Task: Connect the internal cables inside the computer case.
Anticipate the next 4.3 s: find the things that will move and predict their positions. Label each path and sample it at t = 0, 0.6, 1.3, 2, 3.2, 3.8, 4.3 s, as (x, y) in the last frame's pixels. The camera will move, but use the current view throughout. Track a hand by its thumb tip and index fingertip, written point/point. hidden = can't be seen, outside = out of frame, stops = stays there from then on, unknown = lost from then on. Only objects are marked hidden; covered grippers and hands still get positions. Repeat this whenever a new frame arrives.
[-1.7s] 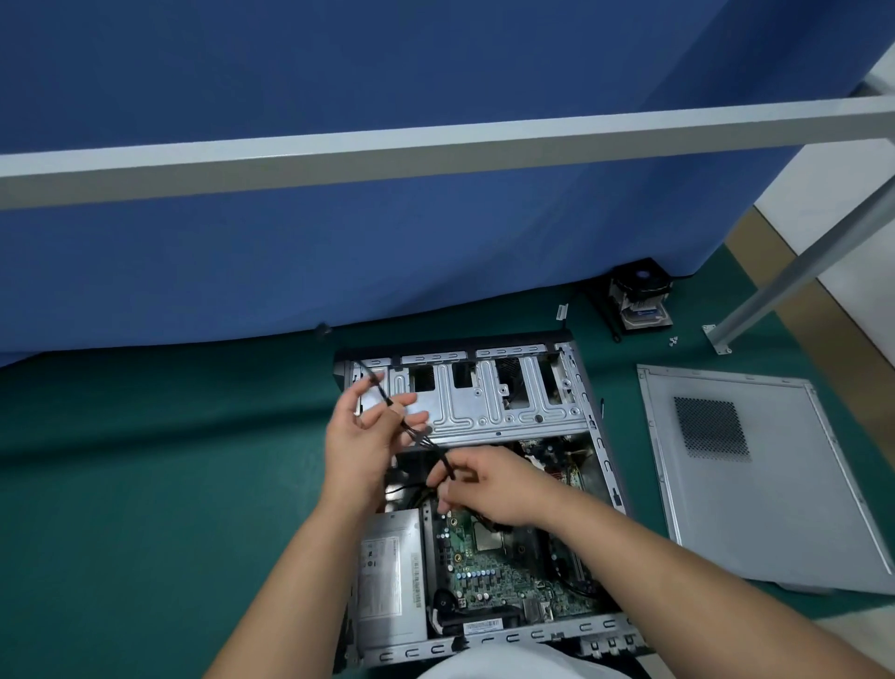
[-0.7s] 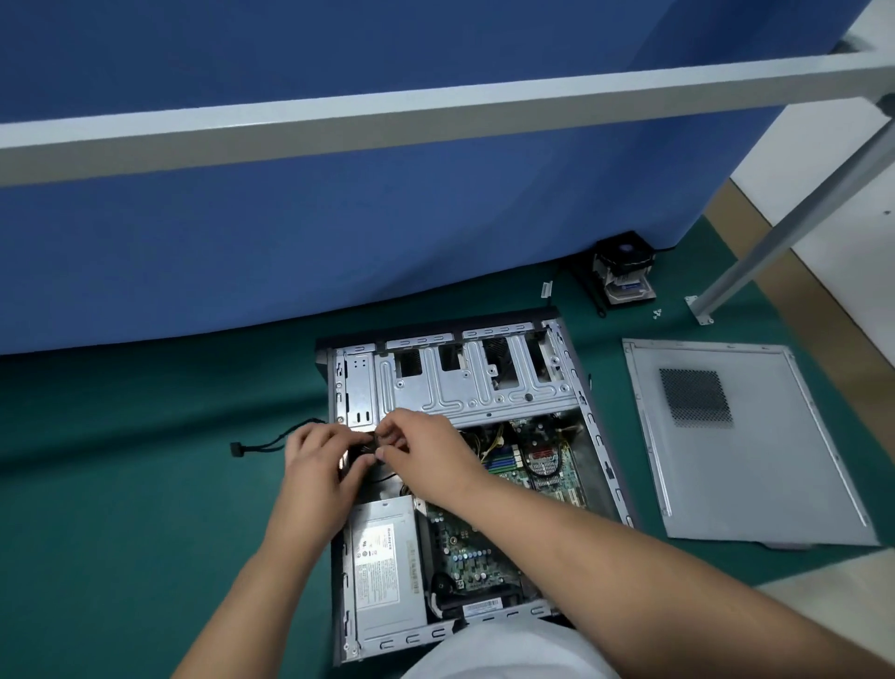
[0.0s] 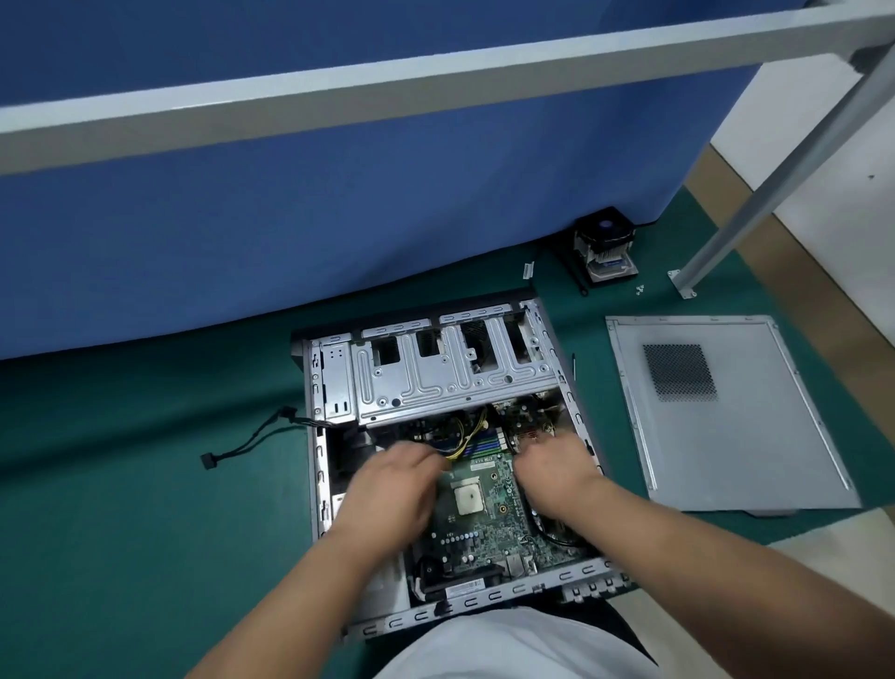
yellow and black power wires: (459, 447) (456, 434) (473, 419) (451, 429) (428, 434) (436, 435) (448, 419)
left hand: (427, 482)/(450, 460) (419, 449)/(422, 448) (411, 449)/(449, 424) (422, 465)/(419, 433) (410, 481)/(406, 442) (414, 475)/(412, 458) (419, 410)/(468, 368)
right hand: (544, 479)/(534, 469) (535, 489)/(512, 459) (519, 473)/(500, 444) (467, 497)/(434, 442) (467, 498)/(426, 444) (467, 489)/(454, 463) (558, 433)/(553, 351)

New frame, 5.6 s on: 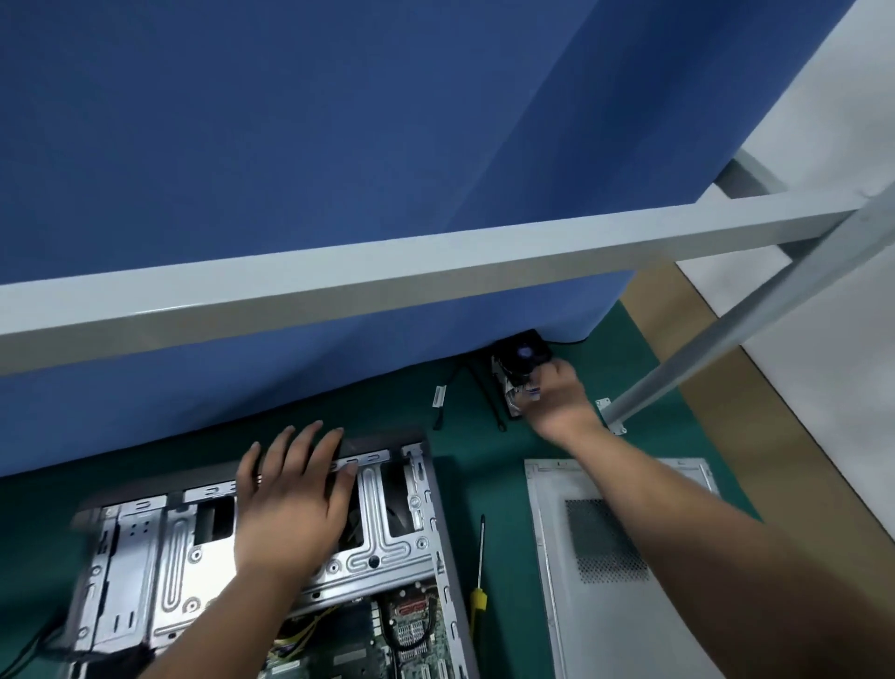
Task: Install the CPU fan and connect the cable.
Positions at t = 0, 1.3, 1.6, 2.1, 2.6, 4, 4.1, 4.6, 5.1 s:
black CPU fan with heatsink: (523, 360) (424, 552) outside outside outside outside outside outside outside
yellow and black power wires: (296, 637) (296, 637) (296, 637) (296, 637) (296, 637) hidden hidden (279, 660) (282, 640)
left hand: (343, 468)/(330, 442) (339, 516)/(361, 502) outside outside outside/(161, 665) outside outside outside outside
right hand: (519, 393)/(532, 380) (395, 611)/(433, 563) outside/(294, 676) outside outside outside outside/(307, 677) outside/(309, 676) outside

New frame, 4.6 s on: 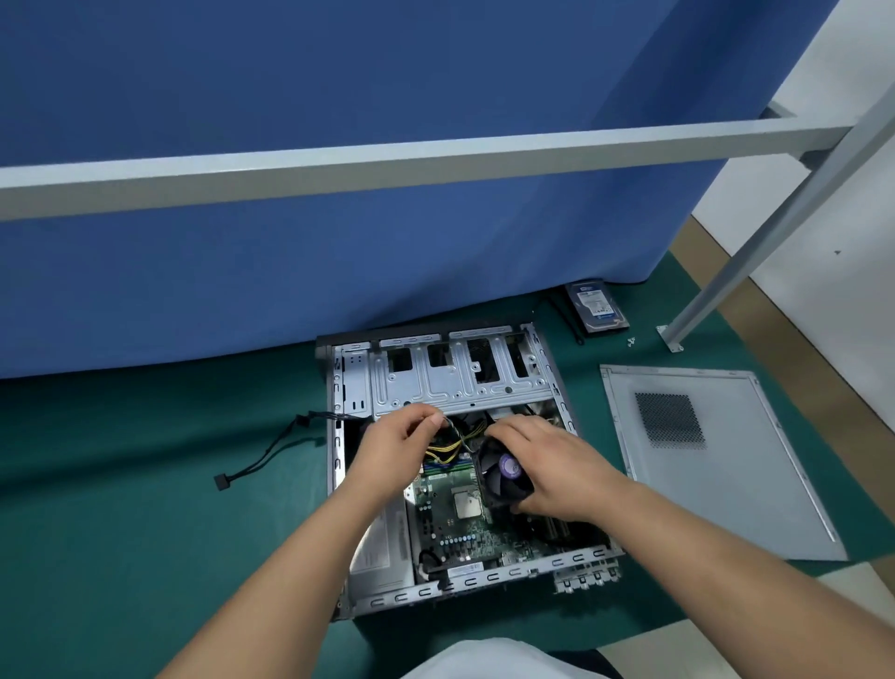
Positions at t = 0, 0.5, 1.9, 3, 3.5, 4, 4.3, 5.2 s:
black CPU fan with heatsink: (506, 469) (509, 484) (466, 498) (466, 494) (463, 494) (470, 498) (483, 496) (484, 505)
left hand: (436, 413)/(447, 421) (413, 434)/(413, 437) (398, 442)/(400, 434) (396, 451)/(398, 446) (400, 456)/(405, 442) (387, 456)/(404, 435) (494, 514)/(487, 450) (503, 529)/(480, 474)
right hand: (509, 505)/(486, 425) (505, 530)/(489, 444) (472, 540)/(454, 462) (435, 489)/(449, 478) (427, 489)/(445, 475) (517, 435)/(523, 424) (531, 432)/(531, 402) (533, 431)/(532, 381)

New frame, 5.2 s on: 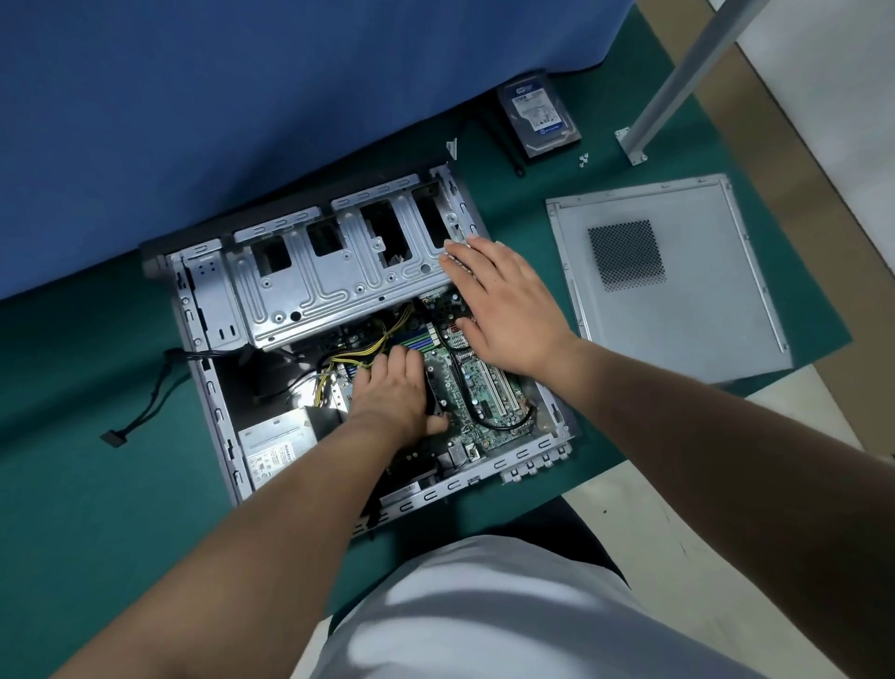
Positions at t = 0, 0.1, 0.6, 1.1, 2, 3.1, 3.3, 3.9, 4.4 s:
black CPU fan with heatsink: (425, 398) (427, 397) (429, 397) (414, 397) stops
yellow and green screwdriver: hidden hidden hidden (521, 310) (541, 243) (466, 326) (479, 318) (464, 329) (439, 351)
left hand: (448, 418)/(414, 367) (447, 418)/(413, 366) (449, 420)/(417, 345) (407, 435)/(415, 383) (411, 426)/(417, 372) (399, 407)/(394, 387) (406, 420)/(408, 381) (408, 422)/(414, 367) (410, 421)/(416, 367)
right hand: (464, 315)/(454, 251) (464, 314)/(454, 252) (462, 318)/(450, 256) (535, 321)/(540, 310) (551, 272)/(541, 270) (477, 298)/(501, 264) (486, 299)/(503, 260) (469, 310)/(478, 273) (450, 351)/(423, 332)

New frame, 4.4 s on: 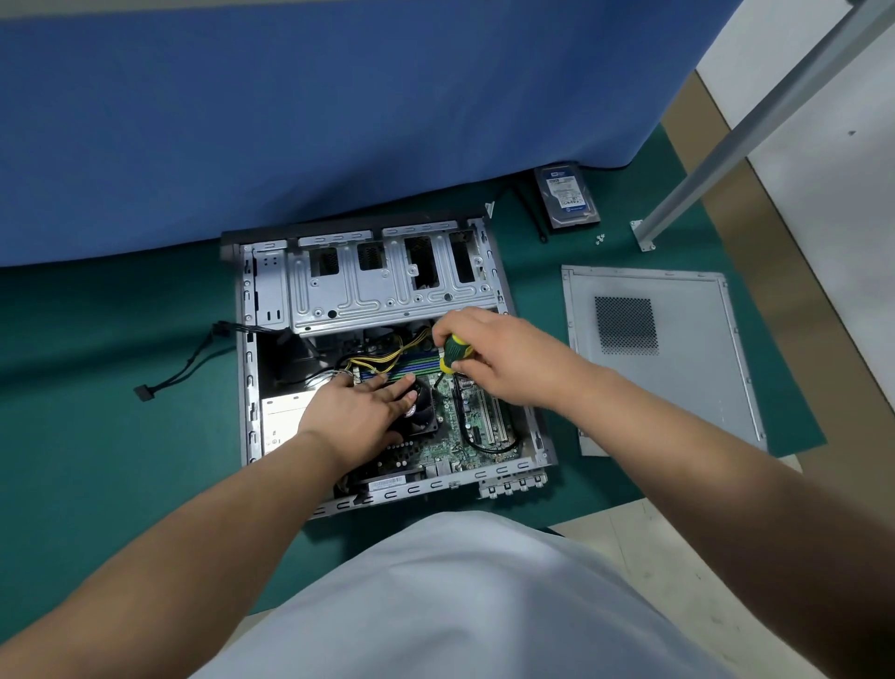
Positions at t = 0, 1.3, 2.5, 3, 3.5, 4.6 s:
right hand: (458, 364)/(439, 342) (442, 361)/(436, 347) (448, 346)/(439, 339) (471, 336)/(443, 345) (453, 348)/(441, 335) (450, 340)/(429, 335)

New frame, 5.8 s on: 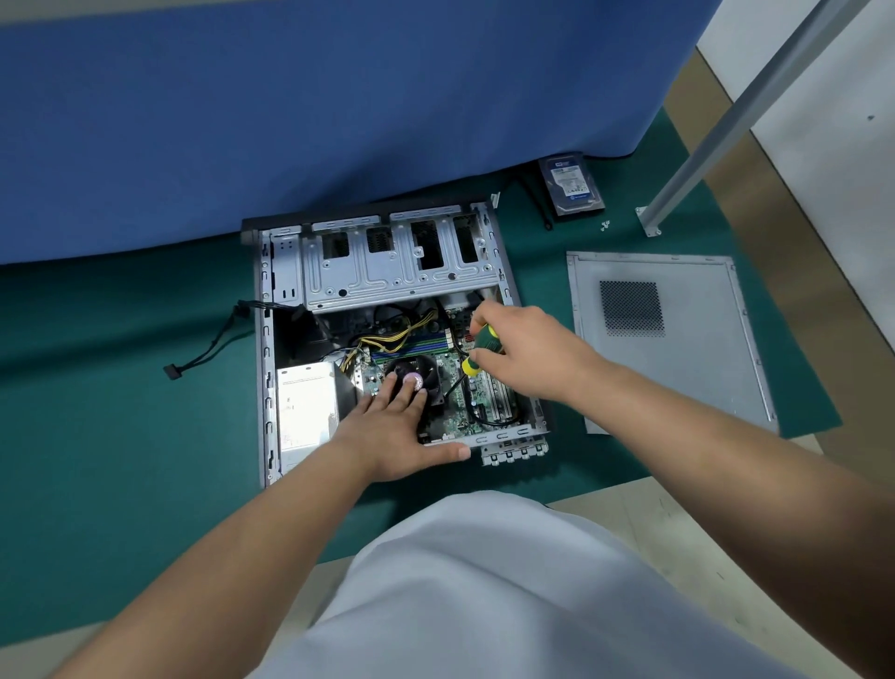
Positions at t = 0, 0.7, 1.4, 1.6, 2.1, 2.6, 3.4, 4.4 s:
yellow and green screwdriver: (471, 365) (467, 366) (446, 379) (450, 371) stops
left hand: (469, 446)/(424, 385) (464, 429)/(424, 379) stops
right hand: (472, 349)/(475, 334) (469, 358)/(465, 338) (427, 348)/(459, 326) (455, 371)/(428, 349) (433, 365)/(444, 349) (414, 356)/(445, 346) (449, 366)/(446, 357) (448, 359)/(432, 344)

